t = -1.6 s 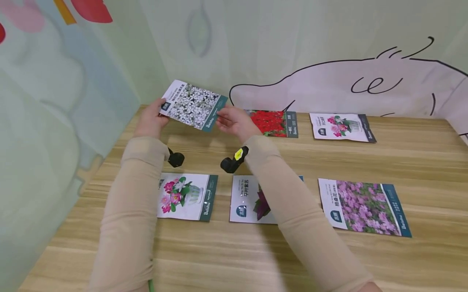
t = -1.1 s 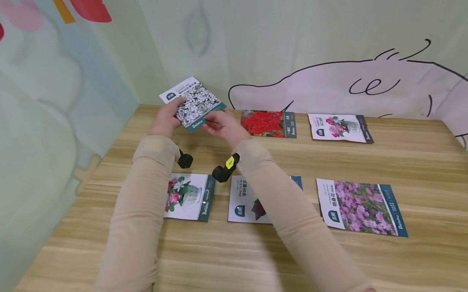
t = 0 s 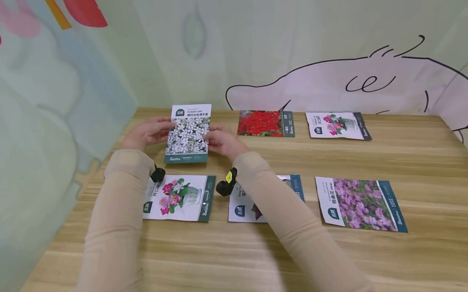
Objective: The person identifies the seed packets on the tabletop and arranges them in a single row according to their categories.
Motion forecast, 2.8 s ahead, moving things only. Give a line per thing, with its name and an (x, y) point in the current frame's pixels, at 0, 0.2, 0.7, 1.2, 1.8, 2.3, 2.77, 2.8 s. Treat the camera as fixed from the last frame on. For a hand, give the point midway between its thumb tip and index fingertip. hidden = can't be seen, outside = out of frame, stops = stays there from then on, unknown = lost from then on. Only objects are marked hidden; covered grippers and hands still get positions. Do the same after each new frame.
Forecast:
white flower seed packet: (189, 133) (189, 136) (188, 140) (187, 145) stops
left hand: (170, 123) (169, 126) (169, 130) (168, 134) (167, 134) (162, 128) (167, 116) (167, 116)
right hand: (196, 134) (196, 136) (198, 144) (199, 146) (200, 145) (206, 142) (237, 127) (237, 127)

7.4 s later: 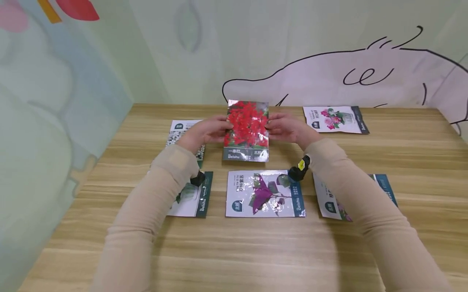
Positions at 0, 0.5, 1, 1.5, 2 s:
red flower seed packet: (247, 131) (232, 133) (225, 138) (226, 141) (225, 143)
left hand: (226, 125) (211, 126) (202, 131) stops
right hand: (256, 123) (242, 126) (235, 132) stops

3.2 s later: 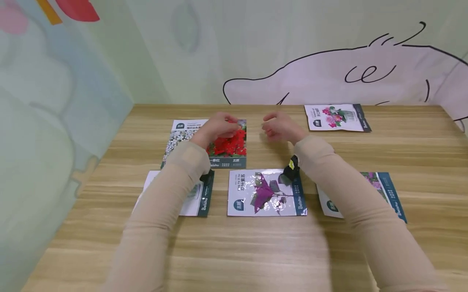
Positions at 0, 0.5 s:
left hand: (231, 125) (247, 124)
right hand: (254, 125) (270, 119)

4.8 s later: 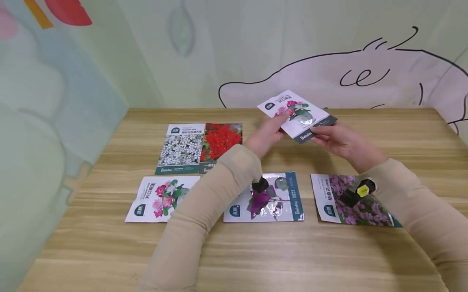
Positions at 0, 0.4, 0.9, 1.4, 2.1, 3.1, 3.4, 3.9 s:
pink lotus seed packet: hidden (287, 118) (288, 130) (277, 135) (268, 144) (264, 146) stops

